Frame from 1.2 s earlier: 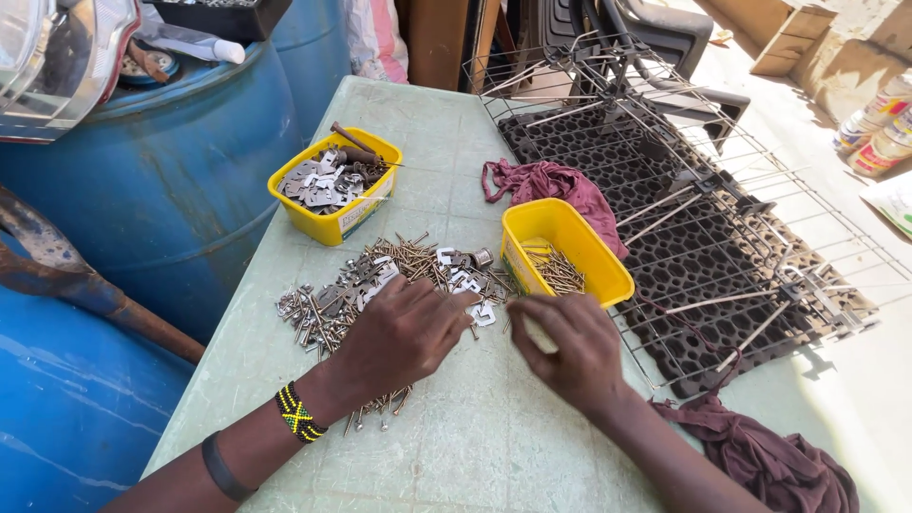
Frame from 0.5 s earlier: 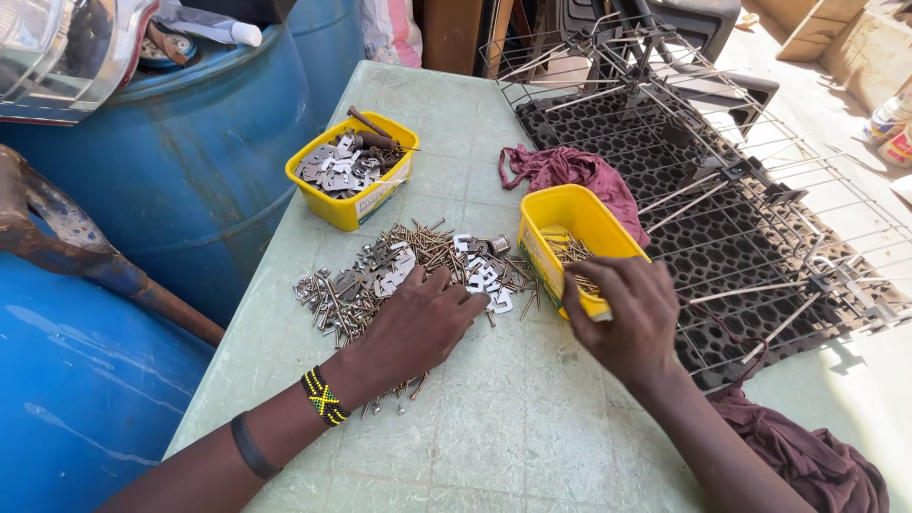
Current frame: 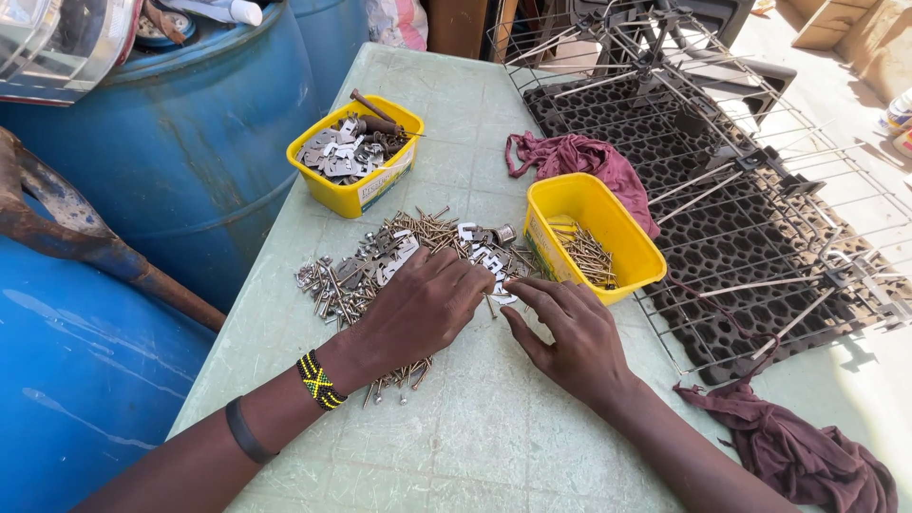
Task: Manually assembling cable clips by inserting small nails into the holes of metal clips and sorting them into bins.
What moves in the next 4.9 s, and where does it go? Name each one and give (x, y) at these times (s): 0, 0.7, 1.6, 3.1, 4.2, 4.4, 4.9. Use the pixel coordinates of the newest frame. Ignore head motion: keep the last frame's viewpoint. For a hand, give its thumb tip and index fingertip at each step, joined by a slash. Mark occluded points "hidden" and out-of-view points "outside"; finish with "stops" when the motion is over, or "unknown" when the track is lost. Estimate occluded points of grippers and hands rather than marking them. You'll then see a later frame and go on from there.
small brass-colored nail: (500, 285) (618, 228) hidden hidden hidden hidden hidden
flat silver metal clip: (503, 294) (503, 294) (503, 294) (503, 294) (470, 336) stops
left hand: (480, 293)/(487, 281) (480, 325)/(497, 316) (483, 319)/(486, 315) (456, 275)/(470, 270) (471, 317)/(470, 308) stops
right hand: (508, 304)/(503, 287) (625, 234)/(630, 218) (503, 325)/(499, 320) (555, 287)/(544, 278) (499, 329)/(492, 320) (499, 328)/(492, 304) (496, 319)/(483, 305)

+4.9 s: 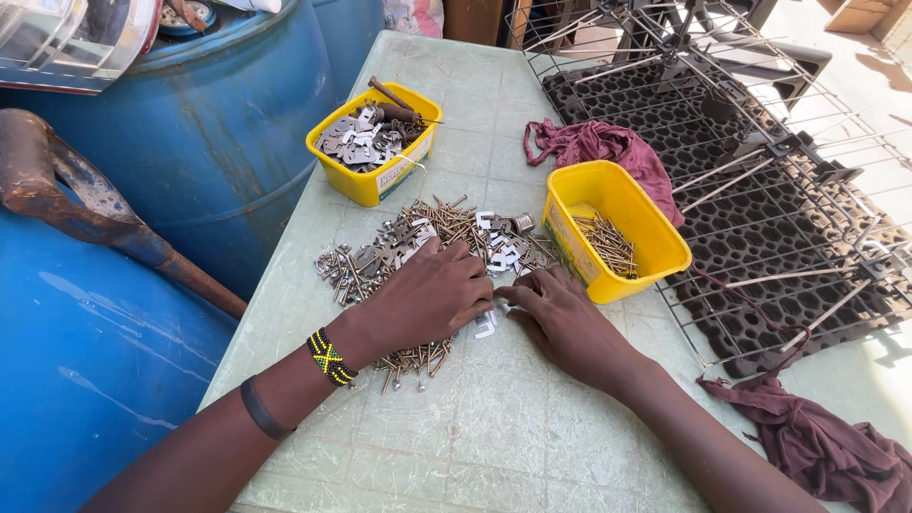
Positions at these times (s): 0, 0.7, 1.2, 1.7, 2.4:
flat silver metal clip: (502, 304) (495, 264) hidden hidden hidden
flat silver metal clip: (484, 325) (484, 325) (484, 325) (481, 323) (501, 299)
left hand: (489, 304)/(485, 296) (483, 263)/(485, 260) (355, 155)/(355, 158) (372, 157)/(362, 152) (495, 312)/(498, 297)
right hand: (512, 309)/(499, 295) (520, 300)/(522, 264) (496, 329)/(488, 323) (487, 335)/(483, 310) (504, 311)/(515, 295)

